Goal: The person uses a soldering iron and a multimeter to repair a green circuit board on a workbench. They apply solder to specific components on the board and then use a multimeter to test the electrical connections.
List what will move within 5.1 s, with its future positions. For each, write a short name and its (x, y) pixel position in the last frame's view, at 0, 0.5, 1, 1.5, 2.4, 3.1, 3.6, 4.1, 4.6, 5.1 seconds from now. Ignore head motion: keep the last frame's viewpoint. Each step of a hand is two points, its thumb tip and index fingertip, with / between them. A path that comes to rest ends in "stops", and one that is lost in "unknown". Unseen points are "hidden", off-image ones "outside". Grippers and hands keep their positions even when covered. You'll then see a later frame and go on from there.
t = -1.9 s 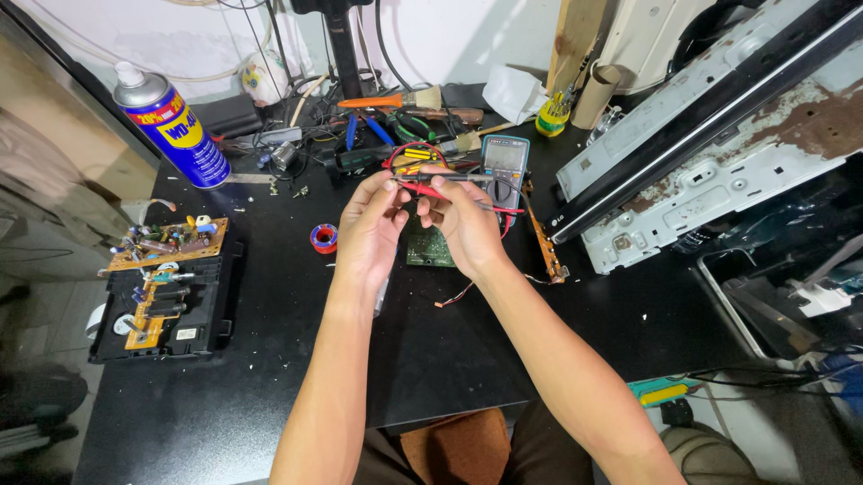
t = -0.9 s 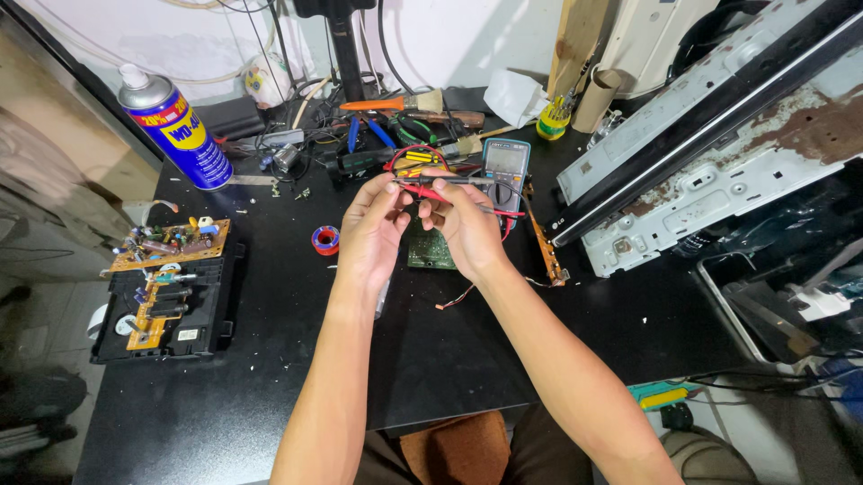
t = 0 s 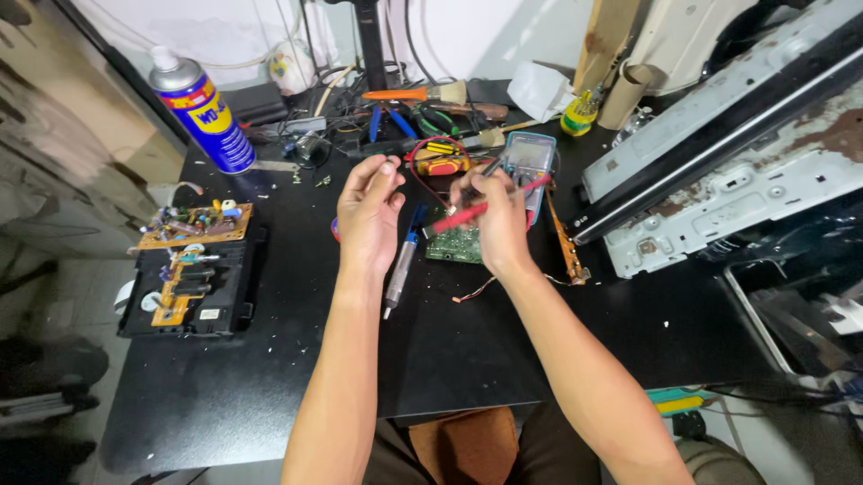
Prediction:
green circuit board: (454, 241) (454, 241) (454, 241) (435, 247) (450, 206) (445, 199) (433, 229) (442, 228) (431, 213) (425, 201)
red multimeter probe: (483, 209) (420, 248) (424, 262) (427, 277) stops
black multimeter probe: (483, 178) (386, 231) (326, 288) stops
left hand: (388, 170)/(383, 161) (387, 173)/(380, 159) (375, 171)/(380, 159) (407, 202)/(414, 195) (411, 184)/(418, 176) (407, 178)/(418, 175) (426, 186)/(428, 182) (437, 193)/(442, 179) (424, 186)/(417, 162) (405, 177)/(399, 157)
right hand: (479, 176)/(467, 176) (398, 257)/(413, 246) (378, 292)/(378, 261) (438, 237)/(445, 222) (443, 221)/(445, 193) (451, 183)/(471, 164) (431, 205)/(436, 173) (452, 186)/(452, 172) (490, 162)/(491, 149) (485, 167)/(477, 153)

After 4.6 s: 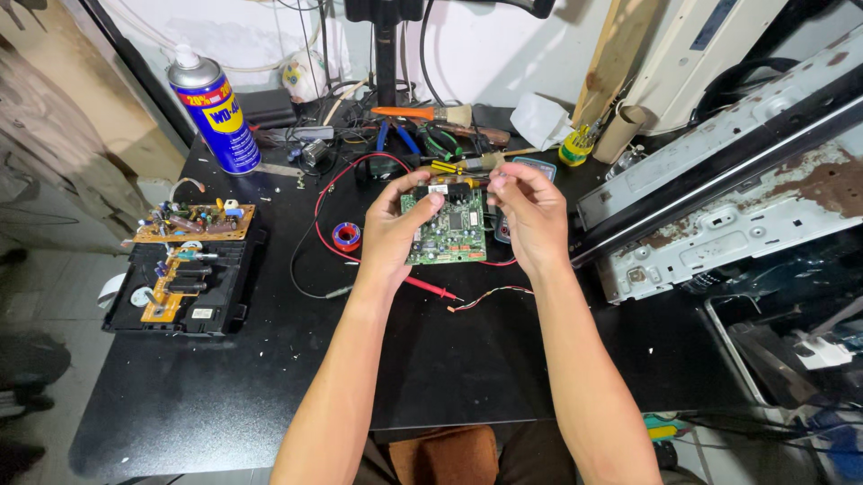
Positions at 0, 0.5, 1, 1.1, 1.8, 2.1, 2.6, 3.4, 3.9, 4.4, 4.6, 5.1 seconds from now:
green circuit board: (446, 225) (441, 213) (443, 210) (443, 210) (438, 207) (437, 208) (437, 209) (436, 212) (436, 213) (433, 204) (436, 199) (455, 173)
left hand: (438, 199)/(431, 176) (421, 189)/(415, 169) (416, 184)/(419, 165) (409, 182)/(420, 165) (404, 181)/(431, 178) (405, 180)/(432, 178) (406, 181)/(434, 178) (417, 186)/(439, 179) (417, 186)/(439, 180) (392, 176)/(420, 173) (390, 173)/(413, 172) (457, 201)/(432, 166)
right hand: (502, 181)/(504, 169) (496, 186)/(490, 172) (485, 191)/(485, 179) (486, 190)/(486, 179) (481, 193)/(483, 185) (479, 194)/(483, 187) (474, 197)/(480, 191) (472, 198)/(478, 192) (468, 198)/(475, 191) (472, 195)/(477, 177) (471, 200)/(467, 187) (476, 193)/(484, 182)

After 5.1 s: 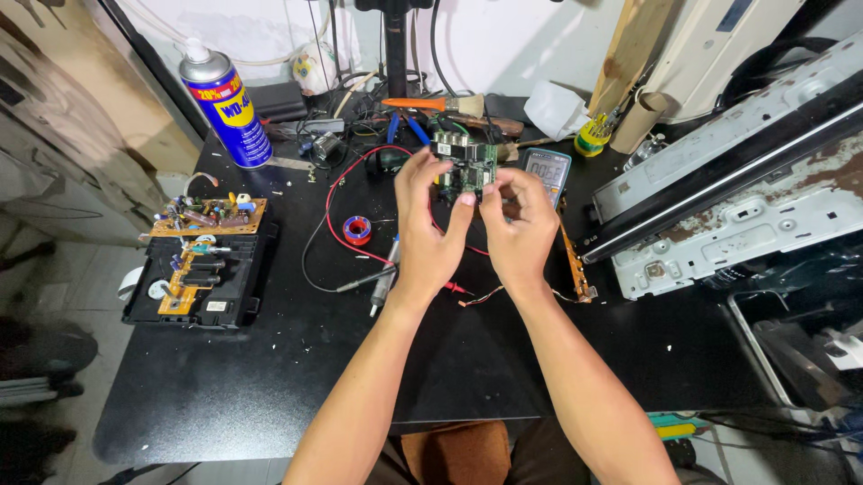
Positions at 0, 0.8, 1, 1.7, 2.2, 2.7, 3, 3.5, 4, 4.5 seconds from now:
green circuit board: (465, 166) (466, 170) (469, 173) (464, 186) (464, 183) (463, 183) (462, 182) (548, 187) outside outside
left hand: (467, 195)/(442, 159) (475, 211)/(458, 159) (462, 202)/(449, 159) (429, 192)/(439, 158) (428, 181)/(436, 159) (428, 181)/(437, 160) (429, 179)/(438, 159) (493, 178)/(512, 144) (807, 245)/(839, 208) outside
right hand: (487, 186)/(496, 175) (479, 191)/(479, 169) (473, 196)/(471, 171) (454, 210)/(454, 187) (451, 215)/(450, 189) (450, 215)/(448, 190) (455, 214)/(452, 189) (605, 211)/(600, 196) outside outside

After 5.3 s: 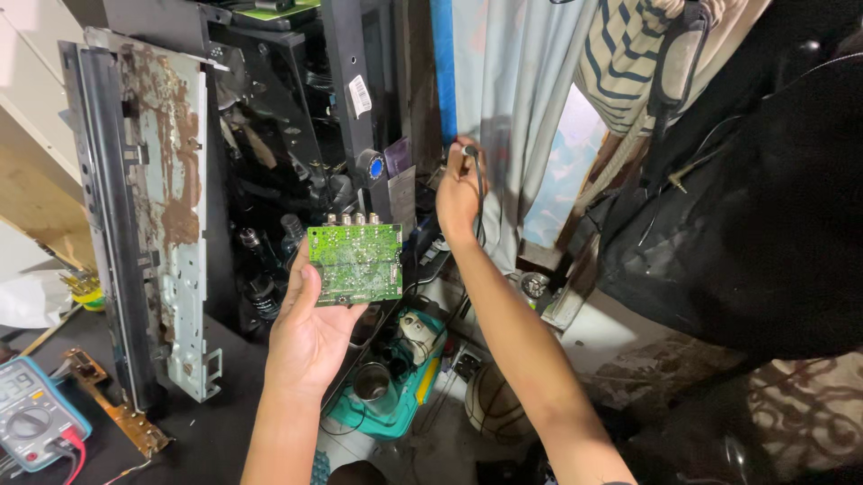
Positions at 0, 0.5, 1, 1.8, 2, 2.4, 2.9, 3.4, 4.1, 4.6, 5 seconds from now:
green circuit board: (355, 263) (70, 384) outside outside outside outside outside stops
soldering iron: (468, 152) (277, 188) outside outside outside outside (12, 451) (16, 455) (55, 442) (58, 452) (56, 457)
left hand: (305, 267)/(317, 228) (10, 409)/(35, 340) outside outside outside outside outside outside outside outside outside
right hand: (456, 150)/(458, 145) (286, 232)/(304, 200) outside outside (15, 480)/(6, 468) (17, 473)/(21, 455) (32, 461)/(15, 453) (37, 454)/(32, 437) (52, 439)/(54, 428) (54, 443)/(58, 433) (56, 443)/(61, 432)

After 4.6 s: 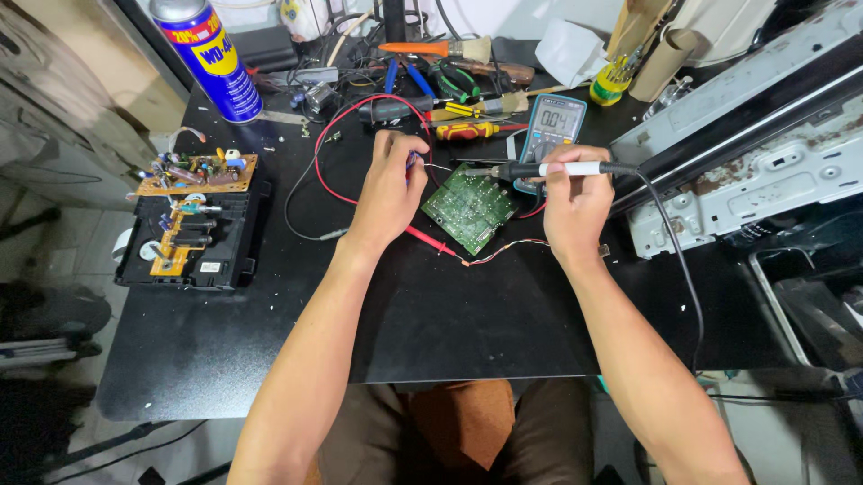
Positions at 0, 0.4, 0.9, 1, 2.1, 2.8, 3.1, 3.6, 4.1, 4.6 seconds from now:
red and blue solder spool: (411, 162) (412, 169) (416, 175) (415, 175) (417, 177) stops
left hand: (420, 164)/(422, 147) (423, 171)/(422, 161) (429, 176)/(429, 168) (428, 177)/(429, 168) (430, 179)/(431, 170) stops

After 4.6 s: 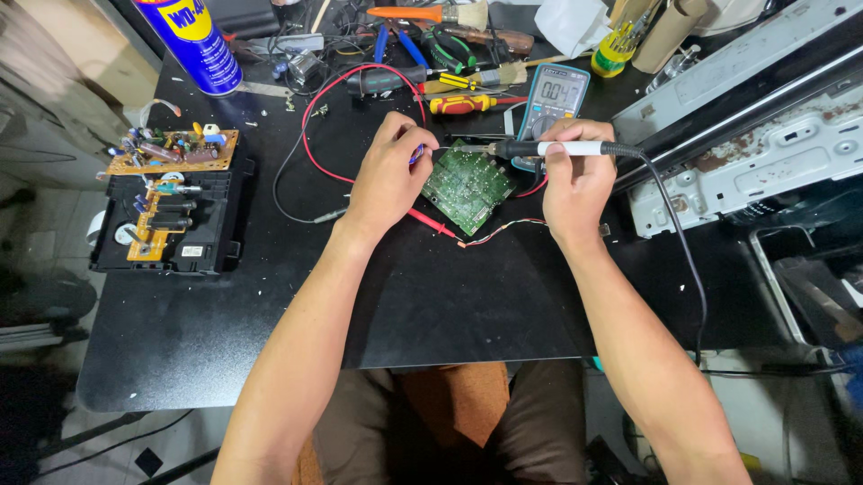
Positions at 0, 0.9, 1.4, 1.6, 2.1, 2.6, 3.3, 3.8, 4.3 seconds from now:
green circuit board: (467, 189) (467, 189) (467, 189) (467, 189) (467, 189) (467, 189) (455, 179) (466, 170) (478, 130)
soldering iron: (542, 148) (542, 150) (541, 150) (540, 151) (540, 152) (549, 126) (481, 131) (493, 124) (551, 112)
left hand: (429, 156)/(431, 146) (425, 156)/(428, 148) (425, 156)/(428, 148) (426, 157)/(429, 149) (426, 157)/(431, 148) (415, 154)/(418, 145) (420, 148)/(417, 139) (442, 161)/(440, 156) (483, 173)/(476, 148)
right hand: (552, 143)/(566, 137) (553, 146)/(568, 138) (551, 147)/(565, 139) (550, 147)/(564, 138) (552, 147)/(565, 140) (548, 141)/(550, 122) (444, 227)/(465, 155) (448, 218)/(473, 147) (461, 193)/(513, 150)

